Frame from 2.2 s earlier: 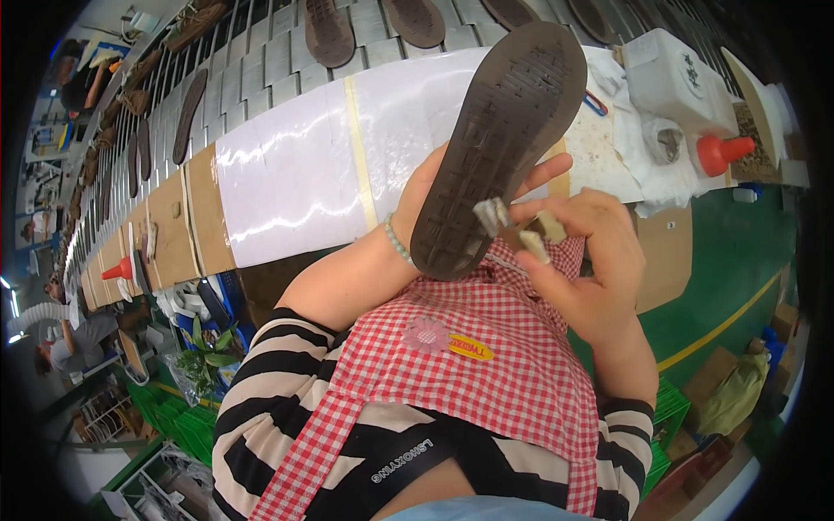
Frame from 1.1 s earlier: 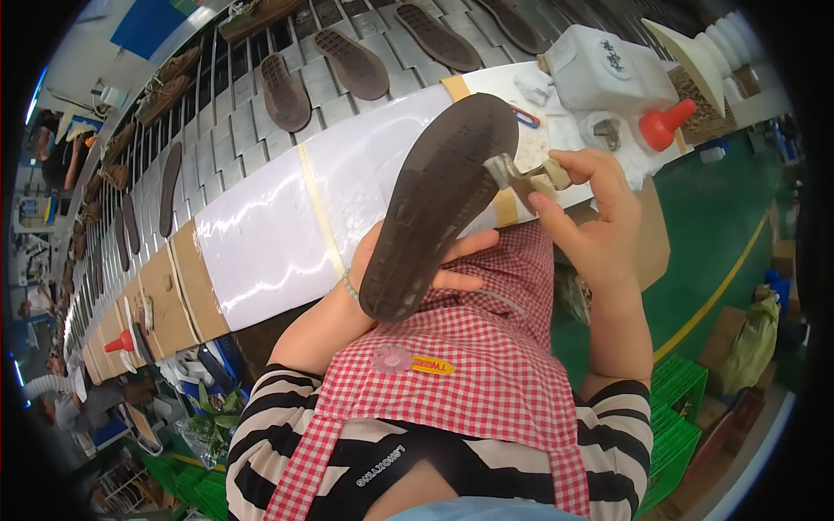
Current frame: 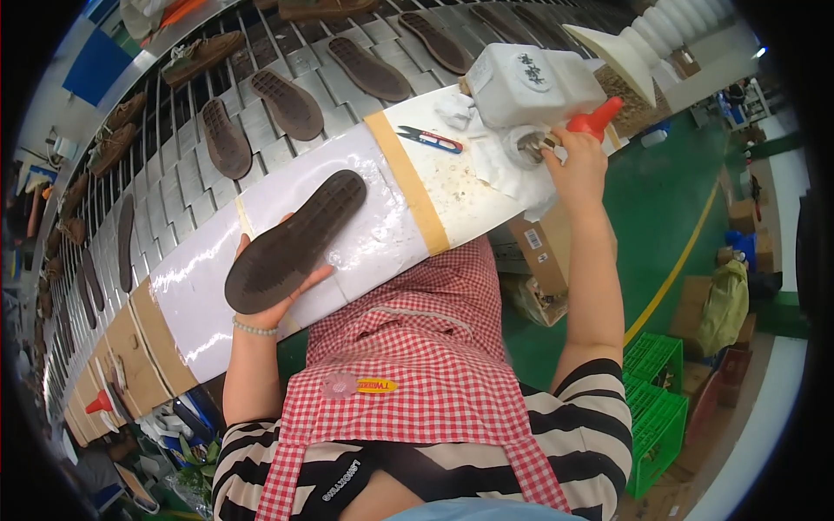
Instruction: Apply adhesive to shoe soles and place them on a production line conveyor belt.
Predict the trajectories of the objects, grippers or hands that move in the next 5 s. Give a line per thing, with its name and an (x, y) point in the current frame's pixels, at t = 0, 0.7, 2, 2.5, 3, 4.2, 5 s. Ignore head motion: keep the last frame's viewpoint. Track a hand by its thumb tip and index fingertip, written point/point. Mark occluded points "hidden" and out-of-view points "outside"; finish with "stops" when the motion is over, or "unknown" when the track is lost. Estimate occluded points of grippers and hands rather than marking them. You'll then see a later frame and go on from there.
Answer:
small metal adhesive brush with taped handle: (545, 146) (409, 236) (368, 314) (371, 298) (406, 277) (416, 251) (368, 277)
dark brown rubber shoe sole: (296, 242) (337, 222) (350, 242) (362, 245) (354, 231) (353, 222) (371, 230)
left hand: (239, 233)/(292, 213) (326, 205)/(360, 178) (364, 214)/(392, 191) (373, 226)/(398, 204) (357, 208)/(397, 194) (375, 229)/(390, 197) (358, 225)/(382, 183)
right hand: (552, 149)/(559, 129) (447, 246)/(432, 209) (400, 323)/(375, 312) (412, 313)/(389, 308) (435, 290)/(421, 253) (435, 266)/(443, 226) (394, 278)/(385, 238)

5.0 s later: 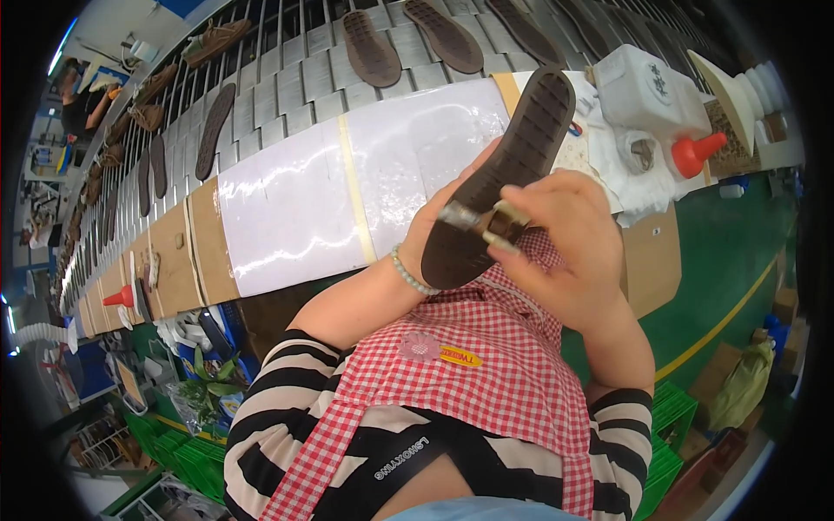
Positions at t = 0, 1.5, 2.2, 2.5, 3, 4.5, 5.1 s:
small metal adhesive brush with taped handle: (485, 224) (607, 178) (667, 167) (664, 161) (580, 156) (461, 268) (504, 254)
dark brown rubber shoe sole: (503, 176) (324, 75) stops
dark brown rubber shoe sole: (215, 130) (218, 101) (323, 94) (421, 145) (502, 186) (491, 169) (494, 182)
left hand: (478, 172)/(506, 141) (240, 120)/(218, 113) (286, 120)/(334, 87) (369, 151)/(421, 134) (458, 189)/(500, 187) (467, 170)/(505, 172) (469, 170)/(518, 172)
right hand: (509, 234)/(519, 187) (623, 208)/(637, 167) (672, 174)/(684, 159) (669, 174)/(683, 157) (608, 188)/(612, 143) (496, 283)/(478, 263) (538, 278)/(528, 249)

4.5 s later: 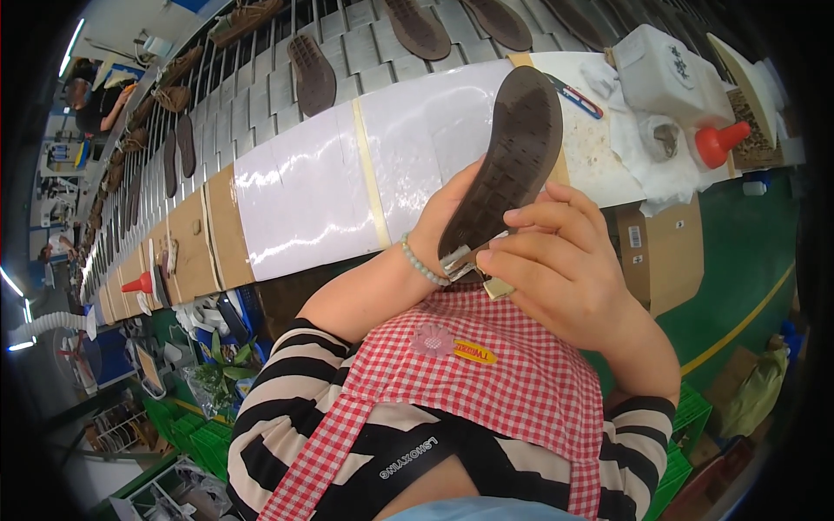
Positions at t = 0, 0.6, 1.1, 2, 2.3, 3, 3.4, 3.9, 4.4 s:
small metal adhesive brush with taped handle: (476, 264) (521, 251) (516, 252) (573, 202) (587, 193) (690, 153) (678, 150) (675, 153) (481, 197)
dark brown rubber shoe sole: (506, 163) (514, 178) (497, 158) (511, 171) (509, 177) (393, 108) (393, 173) (441, 163) (488, 154)
left hand: (484, 157)/(525, 160) (486, 157)/(538, 161) (476, 142)/(531, 134) (486, 170)/(543, 165) (477, 174)/(538, 175) (342, 97)/(379, 65) (331, 149)/(383, 122) (393, 133)/(462, 122) (464, 140)/(511, 134)
right hand: (513, 281)/(493, 260) (557, 277)/(546, 248) (524, 284)/(548, 238) (582, 232)/(607, 193) (597, 218)/(624, 181) (699, 162)/(712, 145) (682, 157)/(695, 139) (671, 177)/(690, 136) (518, 222)/(494, 186)

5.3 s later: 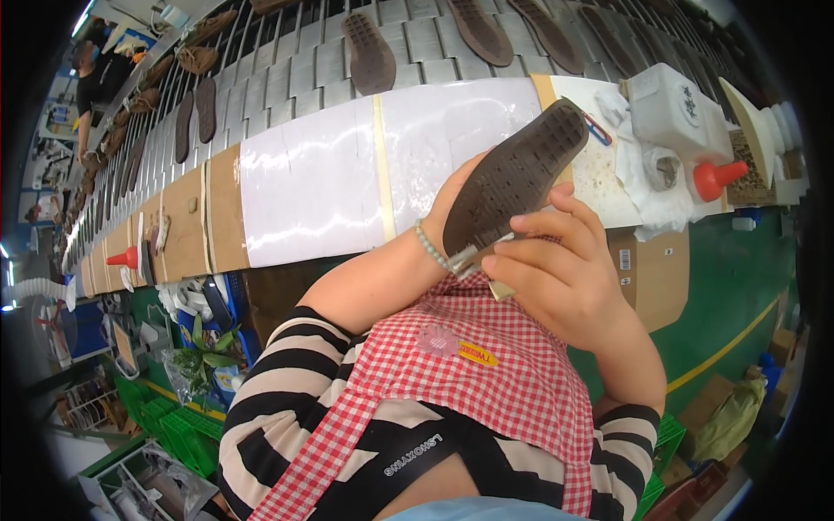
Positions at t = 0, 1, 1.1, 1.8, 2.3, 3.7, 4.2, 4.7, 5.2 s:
small metal adhesive brush with taped handle: (485, 264) (550, 252) (544, 251) (556, 230) (563, 212) (463, 204) (492, 214) (493, 198) (579, 188)
dark brown rubber shoe sole: (513, 180) (520, 182) (519, 179) (516, 169) (519, 175) (324, 110) (336, 60) stops
dark brown rubber shoe sole: (206, 109) (206, 109) (206, 109) (206, 109) (206, 109) (206, 109) (206, 109) (195, 87) (267, 87)
left hand: (513, 157)/(552, 155) (506, 151)/(556, 152) (504, 149)/(555, 148) (487, 152)/(543, 137) (549, 236)/(567, 175) (296, 105)/(323, 77) (267, 68)/(260, 69) (220, 85)/(230, 77) (284, 76)/(350, 49)
right hand: (513, 283)/(497, 261) (559, 283)/(569, 240) (553, 284)/(568, 238) (563, 255)/(587, 218) (565, 240)/(590, 205) (476, 214)/(479, 187) (501, 221)/(501, 193) (499, 201)/(500, 180) (587, 206)/(601, 172)

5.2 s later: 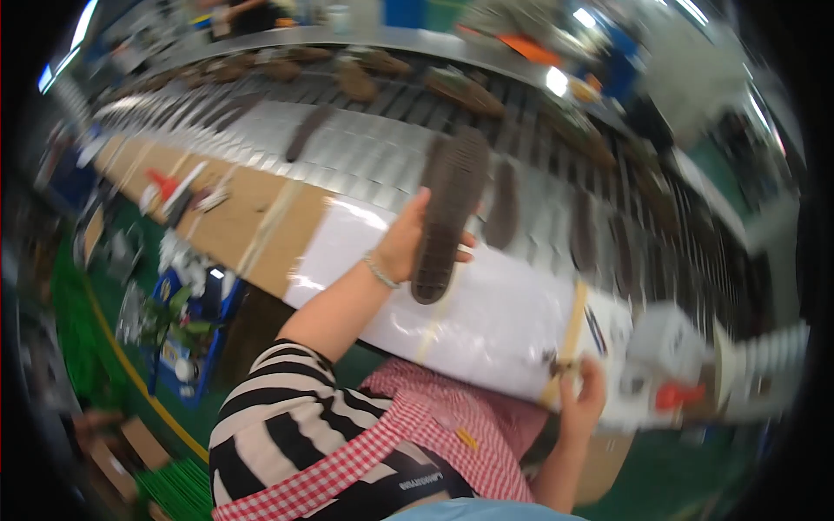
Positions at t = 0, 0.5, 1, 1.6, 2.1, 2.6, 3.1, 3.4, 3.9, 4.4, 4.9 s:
small metal adhesive brush with taped handle: (562, 366) (643, 384) (636, 381) (560, 357) (518, 367) (478, 391) (473, 399) (491, 399) (489, 406) (515, 394) (551, 377)
dark brown rubber shoe sole: (450, 212) (509, 312) (495, 316) (515, 357) (518, 355) (517, 345) (514, 353) (518, 356) (519, 339) (525, 345) (533, 351)
left hand: (420, 182)/(472, 194) (478, 272)/(516, 291) (467, 277)/(503, 299) (495, 335)/(523, 358) (500, 335)/(527, 355) (507, 322)/(530, 333) (506, 330)/(537, 348) (514, 334)/(544, 354) (513, 311)/(546, 323) (515, 319)/(551, 333) (520, 331)/(550, 344)
right hand: (562, 380)/(583, 360) (644, 390)/(659, 382) (641, 390)/(658, 382) (571, 383)/(587, 354) (530, 390)/(539, 365) (494, 410)/(496, 388) (489, 421)/(482, 406) (504, 427)/(500, 409) (487, 424)/(516, 398) (514, 410)/(538, 391) (545, 394)/(574, 378)

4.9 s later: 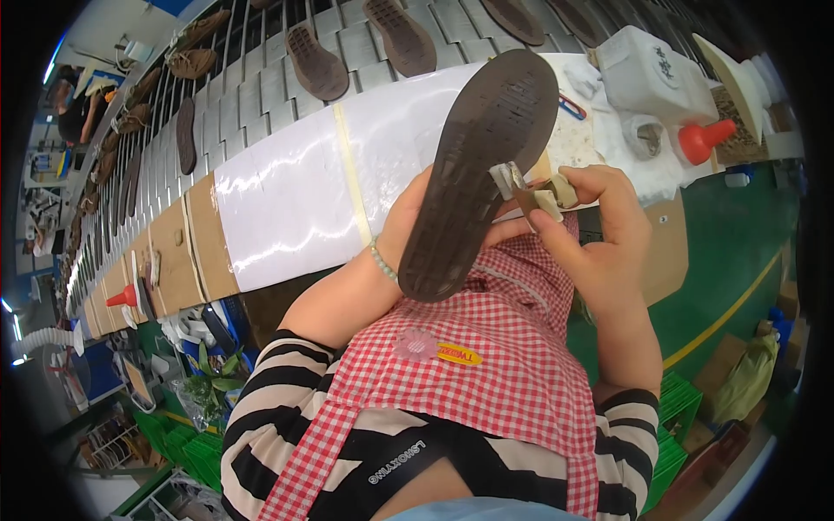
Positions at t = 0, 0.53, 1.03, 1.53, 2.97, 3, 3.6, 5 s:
small metal adhesive brush with taped handle: (532, 191) (574, 147) (667, 141) (668, 151) (454, 227) (454, 234) (458, 261) (505, 220)
dark brown rubber shoe sole: (476, 172) (476, 179) (370, 123) (393, 181) (488, 157) (488, 158) (488, 178) (462, 143)
left hand: (452, 155)/(508, 147) (448, 152)/(506, 148) (317, 100)/(348, 68) (341, 156)/(408, 151) (470, 154)/(494, 119) (470, 154)/(494, 119) (469, 161)/(508, 139) (431, 130)/(483, 112)
right hand: (539, 217)/(564, 177) (583, 173)/(604, 137) (672, 152)/(687, 134) (673, 158)/(687, 144) (493, 247)/(474, 220) (493, 246)/(473, 220) (498, 270)/(473, 253) (513, 244)/(536, 203)

